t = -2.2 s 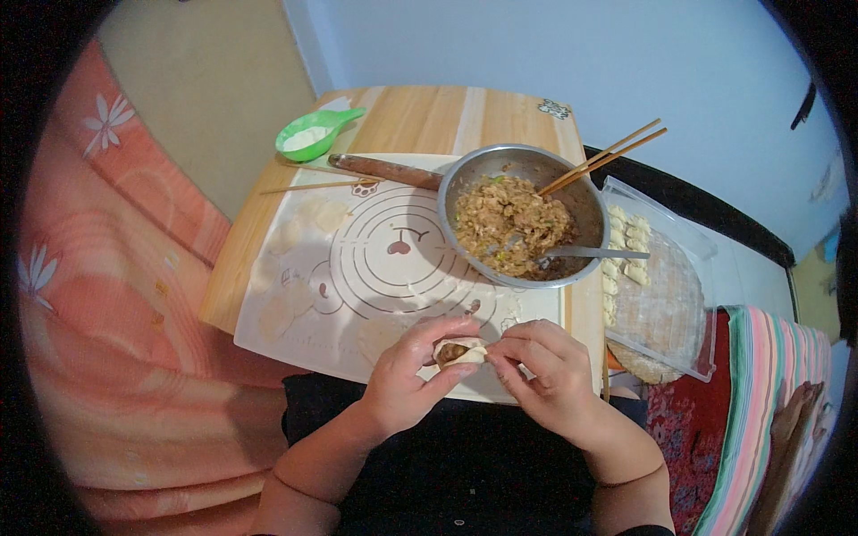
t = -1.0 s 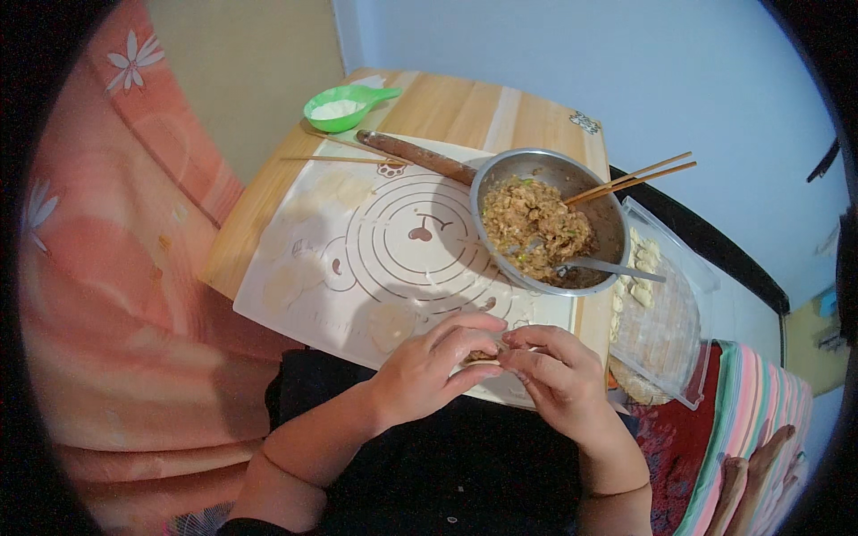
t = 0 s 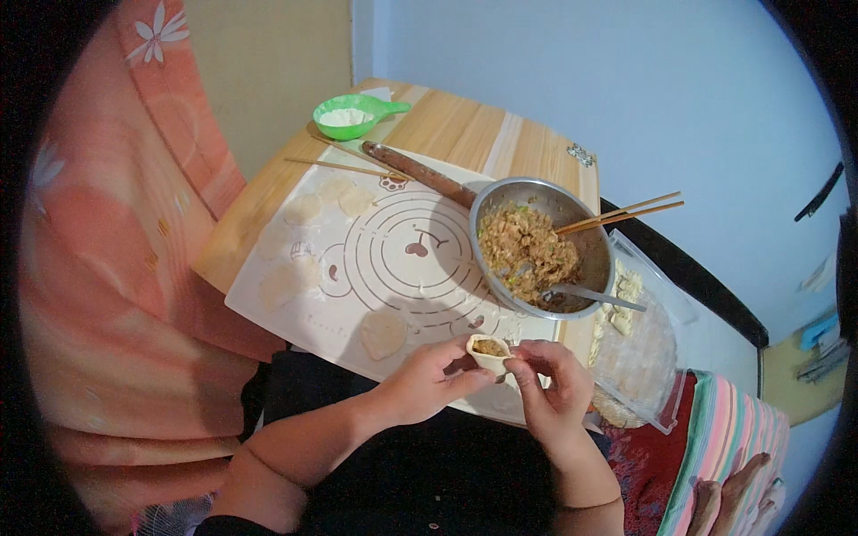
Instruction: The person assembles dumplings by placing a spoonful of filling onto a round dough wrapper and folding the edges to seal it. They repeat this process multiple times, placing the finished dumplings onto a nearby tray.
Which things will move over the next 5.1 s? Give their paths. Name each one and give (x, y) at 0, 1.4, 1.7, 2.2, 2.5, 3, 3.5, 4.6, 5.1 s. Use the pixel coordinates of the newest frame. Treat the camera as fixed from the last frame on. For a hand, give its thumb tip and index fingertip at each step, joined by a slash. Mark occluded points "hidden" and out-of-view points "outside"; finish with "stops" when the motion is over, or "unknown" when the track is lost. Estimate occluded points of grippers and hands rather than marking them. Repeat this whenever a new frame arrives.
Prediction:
pleated dumpling: (489, 354) (494, 355) (496, 358) (498, 360) (495, 355) (493, 361) (491, 362) (445, 318) (463, 343)
left hand: (489, 375)/(500, 349) (492, 375)/(491, 361) (494, 375)/(504, 345) (496, 375)/(512, 351) (491, 368)/(501, 347) (491, 369)/(498, 354) (488, 368)/(497, 357) (433, 298)/(458, 298) (460, 334)/(475, 325)
right hand: (509, 368)/(521, 347) (502, 373)/(499, 352) (507, 375)/(500, 355) (510, 366)/(515, 351) (513, 362)/(523, 327) (503, 361)/(515, 315) (505, 360)/(512, 318) (455, 343)/(464, 302) (494, 332)/(498, 329)

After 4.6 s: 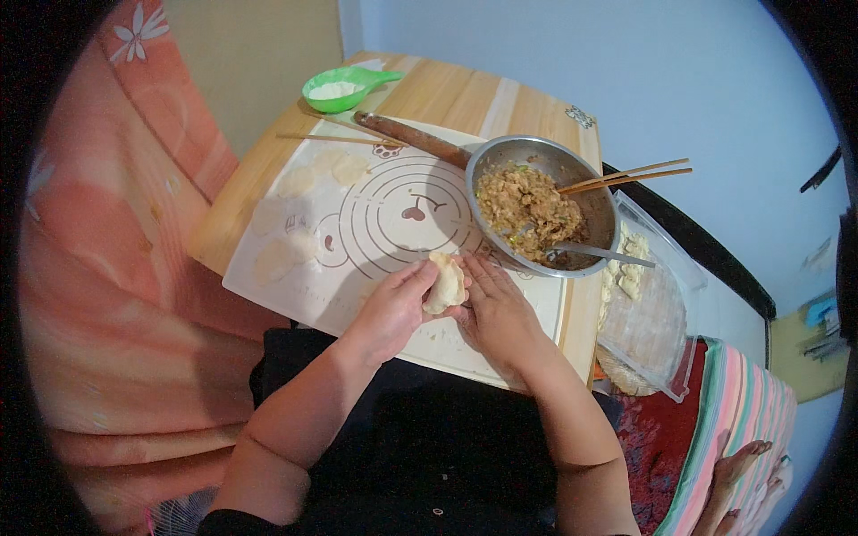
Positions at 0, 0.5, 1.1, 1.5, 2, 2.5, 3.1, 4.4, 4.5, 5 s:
pleated dumpling: (445, 283) (467, 309) (479, 314) (477, 313) (478, 311) (482, 309) (482, 302) (473, 298) (473, 296) (476, 305)
left hand: (431, 262)/(458, 262) (462, 298)/(477, 289) (477, 304)/(481, 282) (473, 296)/(484, 283) (473, 296)/(483, 279) (474, 301)/(483, 281) (475, 309)/(482, 276) (480, 314)/(485, 273) (479, 311)/(483, 268) (481, 316)/(490, 285)
right hand: (457, 309)/(464, 266) (497, 296)/(501, 293) (493, 299)/(494, 281) (494, 300)/(499, 272) (495, 302)/(501, 267) (497, 303)/(500, 268) (495, 305)/(501, 268) (495, 305)/(506, 270) (497, 306)/(511, 267) (495, 308)/(513, 263)

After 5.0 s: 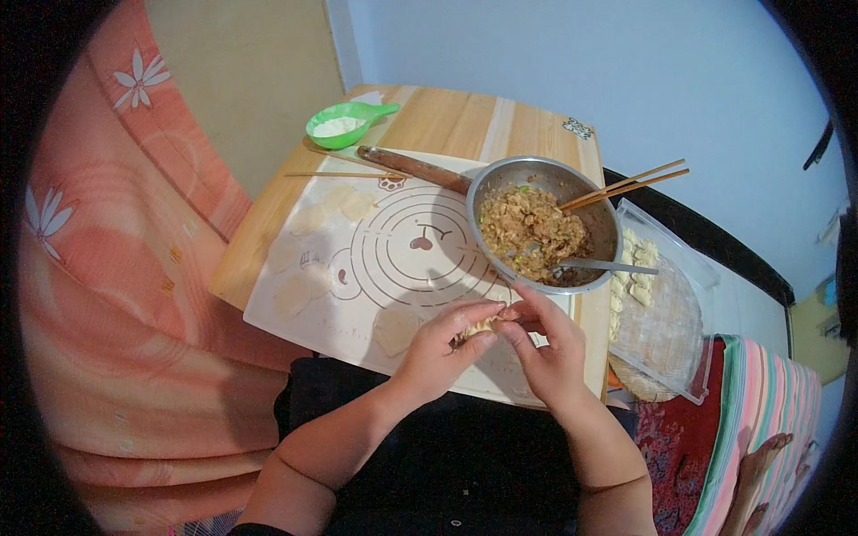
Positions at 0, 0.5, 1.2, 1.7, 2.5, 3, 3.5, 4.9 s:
pleated dumpling: (480, 328) (484, 325) (491, 354) (502, 331) (635, 333) (635, 303) (639, 311) (639, 311)
round dough wrapper: (291, 296) (291, 296) (291, 296) (291, 296) (291, 296) (291, 296) (265, 299) (470, 329)
left hand: (490, 338)/(497, 307) (484, 326)/(496, 308) (470, 316)/(487, 305) (447, 298)/(447, 268) (422, 285)/(432, 263) (438, 290)/(441, 264) (291, 266)/(283, 255) (465, 304)/(468, 302)
right hand: (503, 328)/(516, 284) (499, 335)/(508, 291) (492, 373)/(487, 339) (506, 341)/(505, 317) (628, 339)/(626, 330) (633, 316)/(632, 302) (541, 363)/(540, 343) (486, 312)/(483, 332)

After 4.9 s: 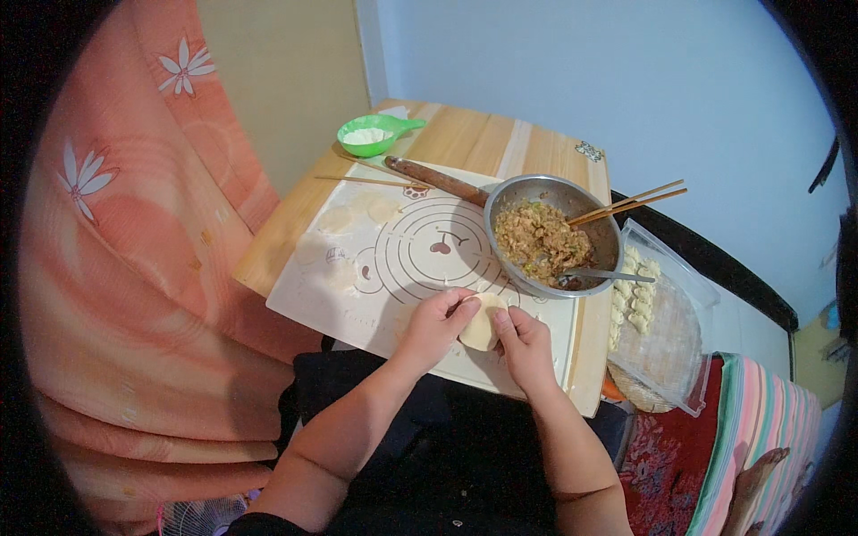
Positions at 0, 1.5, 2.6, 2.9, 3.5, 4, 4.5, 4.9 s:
round dough wrapper: (481, 322) (492, 303) (475, 294) (471, 284) (473, 276) (466, 276) (456, 271) (456, 271)
flat metal filling spatula: (606, 275) (606, 275) (603, 266) (581, 244) (579, 252) (590, 254) (549, 245) (558, 250)
left hand: (476, 303)/(479, 302) (472, 312)/(470, 276) (469, 285)/(485, 287) (465, 275)/(482, 280) (467, 276)/(486, 278) (461, 274)/(482, 276) (453, 269)/(472, 270) (447, 270)/(466, 271)
right hand: (495, 311)/(491, 330) (498, 331)/(508, 289) (633, 288)/(654, 271) (631, 266)/(635, 258) (611, 236)/(602, 228) (597, 241)/(595, 248) (562, 247)/(560, 245) (584, 256)/(575, 255)

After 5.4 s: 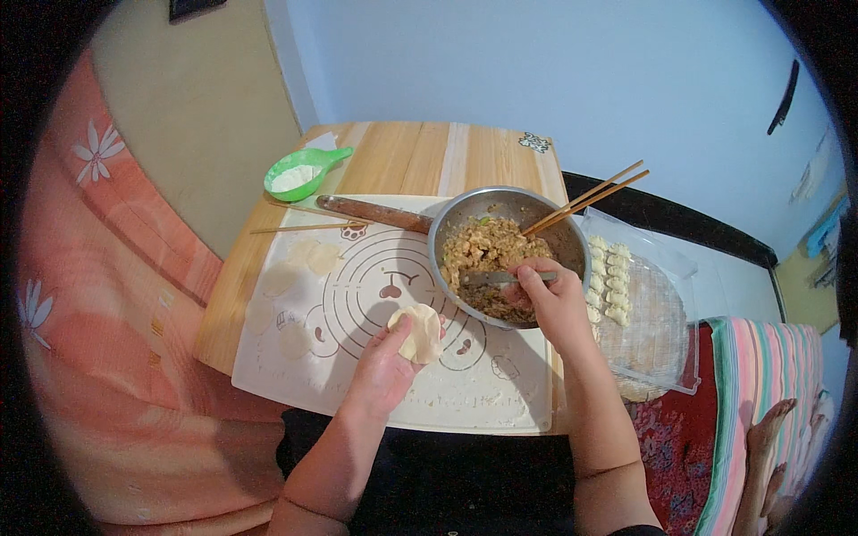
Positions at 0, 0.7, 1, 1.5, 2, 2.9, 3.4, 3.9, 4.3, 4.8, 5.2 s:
round dough wrapper: (416, 334) (410, 336) (412, 336) (417, 335) (416, 338) (442, 343) (476, 347) (465, 346) (457, 356) (457, 372) (460, 376)
flat metal filling spatula: (509, 277) (540, 241) (513, 262) (514, 293) (535, 290) (541, 308) (548, 307) (525, 340) (537, 336) (513, 353) (519, 359)
left hand: (404, 318)/(423, 311) (398, 320)/(418, 315) (398, 320)/(418, 314) (397, 321)/(422, 315) (397, 323)/(423, 316) (409, 323)/(448, 319) (441, 327)/(481, 325) (423, 324)/(471, 318) (418, 330)/(464, 330) (417, 336)/(471, 340) (423, 338)/(477, 345)
right hand: (524, 268)/(512, 273) (558, 255)/(554, 245) (536, 270)/(531, 264) (538, 286)/(522, 287) (558, 293)/(554, 288) (592, 292)/(572, 297) (599, 293)/(578, 297) (583, 346)/(567, 338) (592, 361)/(585, 346) (586, 332)/(571, 332) (591, 335)/(581, 337)

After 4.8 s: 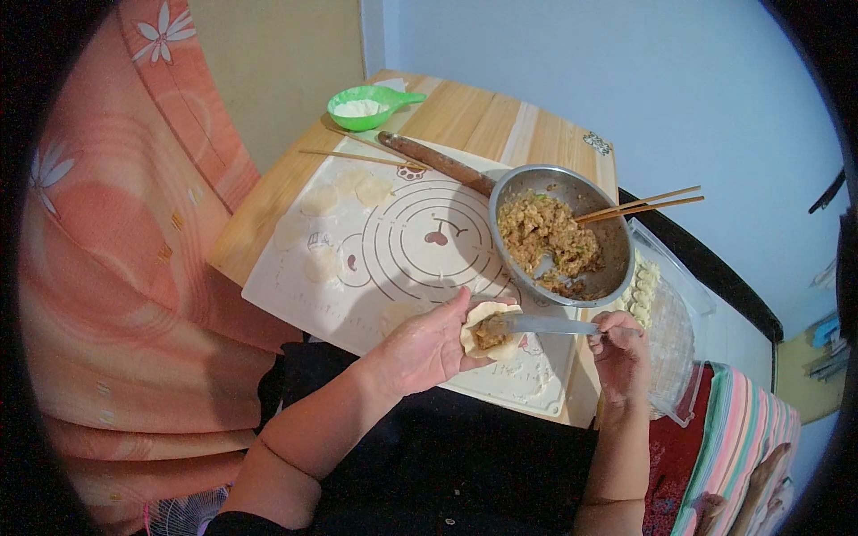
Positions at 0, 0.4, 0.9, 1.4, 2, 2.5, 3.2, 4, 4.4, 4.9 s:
round dough wrapper: (492, 331) (493, 336) (494, 336) (493, 334) (493, 334) (498, 345) (491, 340) (485, 334) (483, 341) (480, 350)
flat metal filling spatula: (550, 326) (553, 334) (563, 332) (592, 294) (614, 284) stops
left hand: (463, 284)/(511, 303) (468, 287)/(516, 310) (473, 289)/(517, 311) (474, 295)/(514, 312) (471, 298)/(510, 312) (485, 322)/(516, 323) (495, 360)/(495, 317) (481, 353)/(481, 311) (483, 359)/(486, 317) (484, 367)/(487, 325)
right hand: (621, 324)/(607, 322) (624, 329)/(614, 329) (627, 330)/(618, 331) (646, 318)/(635, 313) (539, 368)/(553, 343) (515, 366)/(516, 351) (518, 349)/(523, 326) (520, 350)/(524, 334) (516, 357)/(519, 343) (515, 363)/(521, 346)

